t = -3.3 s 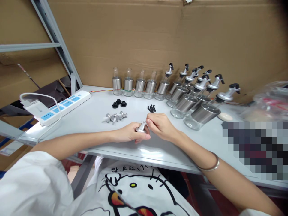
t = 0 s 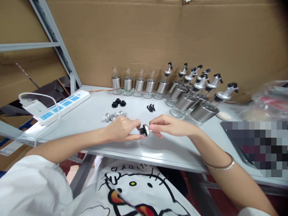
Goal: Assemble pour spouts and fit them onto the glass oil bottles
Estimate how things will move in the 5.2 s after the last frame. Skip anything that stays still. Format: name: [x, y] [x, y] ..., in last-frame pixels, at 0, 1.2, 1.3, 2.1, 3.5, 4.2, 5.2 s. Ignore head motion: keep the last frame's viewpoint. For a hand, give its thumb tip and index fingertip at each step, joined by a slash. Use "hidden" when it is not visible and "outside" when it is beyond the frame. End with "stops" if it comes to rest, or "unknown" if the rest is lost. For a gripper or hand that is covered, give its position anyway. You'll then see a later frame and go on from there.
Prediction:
silver spout body: [147, 130] [145, 127] [145, 126] [146, 127] [129, 126] [122, 119] [125, 119]
black ribbed stopper: [143, 130] [139, 126] [139, 125] [140, 126] [112, 101] stops
left hand: [146, 137]/[138, 129] [139, 128]/[132, 129] [139, 126]/[132, 127] [143, 121]/[137, 134] [111, 100]/[113, 100] [118, 105]/[117, 100] [113, 94]/[115, 92]
right hand: [147, 129]/[159, 137] [145, 131]/[146, 132] [145, 129]/[146, 130] [148, 130]/[146, 130] [132, 125]/[129, 122] [129, 134]/[123, 125] [148, 111]/[141, 106]

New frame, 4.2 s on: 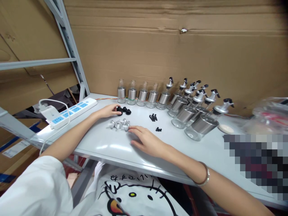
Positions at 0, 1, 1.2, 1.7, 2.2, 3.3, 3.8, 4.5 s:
glass oil bottle with steel sleeve: [202, 125] [202, 125] [202, 125] [202, 124] [190, 135] [141, 147] [141, 145] [142, 144]
silver spout body: [223, 108] [223, 108] [223, 107] [222, 105] [216, 117] [147, 127] [150, 125] [151, 121]
black ribbed stopper: [217, 112] [217, 112] hidden hidden hidden hidden hidden [151, 129]
black spout lever: [229, 101] [229, 101] [229, 101] [227, 101] [220, 109] [148, 120] [151, 118] [151, 110]
left hand: [122, 113]/[121, 108] [119, 102]/[120, 101] [115, 104]/[120, 102] [114, 98]/[115, 92] [103, 97]/[104, 84] [142, 164]/[145, 153] [142, 161]/[142, 148] [142, 163]/[142, 153]
right hand: [132, 141]/[127, 132] [151, 120]/[144, 115] [192, 103]/[206, 91] [213, 101]/[231, 96] [205, 117]/[205, 115] [147, 132]/[142, 129] [152, 130]/[144, 127] [161, 119]/[142, 121]

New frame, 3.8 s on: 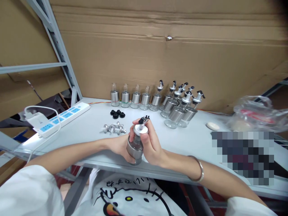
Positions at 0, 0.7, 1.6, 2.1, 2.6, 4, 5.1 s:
glass oil bottle with steel sleeve: [135, 148] [136, 147] [137, 148] [137, 147] [165, 131] [189, 123] [188, 124]
silver spout body: [141, 128] [142, 123] [137, 117] [155, 123] [182, 96] [205, 100] [138, 138]
black ribbed stopper: hidden [141, 131] [138, 123] [155, 131] [185, 104] hidden [135, 146]
black spout lever: [142, 121] [142, 113] [137, 110] [153, 112] [175, 85] [198, 96] [138, 131]
left hand: [136, 164]/[136, 151] [136, 166]/[136, 156] [135, 173]/[145, 158] [135, 176]/[145, 153] [138, 157]/[147, 138] [142, 155]/[146, 148] [140, 144]/[132, 152]
right hand: [142, 133]/[136, 130] [150, 122]/[134, 124] [142, 114]/[129, 122] [161, 130]/[145, 124] [189, 95]/[177, 104] [195, 98]/[205, 105] [139, 139]/[137, 129]

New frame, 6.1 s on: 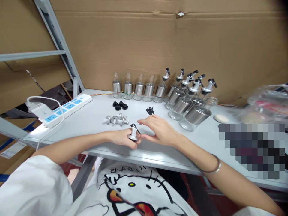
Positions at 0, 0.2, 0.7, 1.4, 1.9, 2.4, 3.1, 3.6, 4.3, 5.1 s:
black spout lever: [135, 127] [136, 130] [141, 124] [138, 125] [155, 109] [159, 111] [153, 111] stops
left hand: [136, 150]/[133, 145] [131, 152]/[130, 149] [143, 145]/[140, 140] [135, 150]/[132, 142] [140, 150]/[135, 141] [141, 150]/[136, 142] stops
right hand: [140, 136]/[137, 125] [138, 142]/[133, 127] [141, 131]/[137, 124] [142, 130]/[136, 124] [158, 109]/[153, 110] [160, 115]/[158, 116] [155, 115]/[150, 110] [150, 117]/[147, 117] [152, 115]/[148, 113] [154, 113]/[150, 111]

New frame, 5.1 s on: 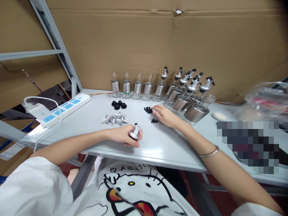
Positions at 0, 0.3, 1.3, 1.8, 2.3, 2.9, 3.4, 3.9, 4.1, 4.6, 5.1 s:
small black spout cap: [136, 124] [136, 124] [136, 124] [137, 124] [137, 125] [142, 128] [153, 110] [154, 111] [154, 117] [155, 119] hidden
right hand: [153, 112]/[149, 110] [156, 113]/[152, 112] [149, 116]/[144, 114] [149, 116]/[145, 113] [145, 122]/[137, 116] [141, 127]/[144, 133] [152, 109]/[154, 111] [153, 111]/[154, 114] [154, 115]/[155, 119] [154, 117]/[156, 120] [150, 114]/[149, 116]

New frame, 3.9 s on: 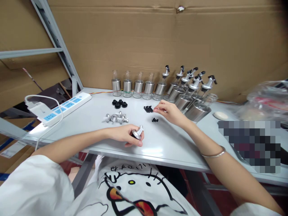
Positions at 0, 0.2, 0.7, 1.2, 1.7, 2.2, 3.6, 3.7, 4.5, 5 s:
silver spout body: [139, 132] [139, 132] [139, 132] [140, 132] [146, 122] [141, 126] [152, 117] [149, 119] [149, 115] [142, 123]
black ribbed stopper: [135, 134] [135, 135] [134, 134] [135, 135] [141, 122] [137, 126] [135, 120] [133, 112] [111, 106] [112, 104]
small black spout cap: [154, 110] [155, 116] [156, 118] hidden hidden hidden hidden hidden hidden hidden
left hand: [143, 147]/[139, 142] [143, 147]/[139, 143] [143, 147]/[138, 143] [142, 148]/[139, 143] [140, 127]/[139, 119] [139, 129]/[134, 127] [136, 118]/[128, 125] [134, 113]/[128, 113] [110, 106]/[110, 106] [110, 104]/[112, 102]
right hand: [154, 110]/[155, 113] [155, 114]/[156, 118] [155, 116]/[157, 119] [151, 113]/[150, 115] [148, 124]/[148, 124] [142, 127]/[145, 134] [153, 121]/[149, 119] [152, 121]/[149, 118] [152, 118]/[149, 116] [143, 125]/[143, 124]

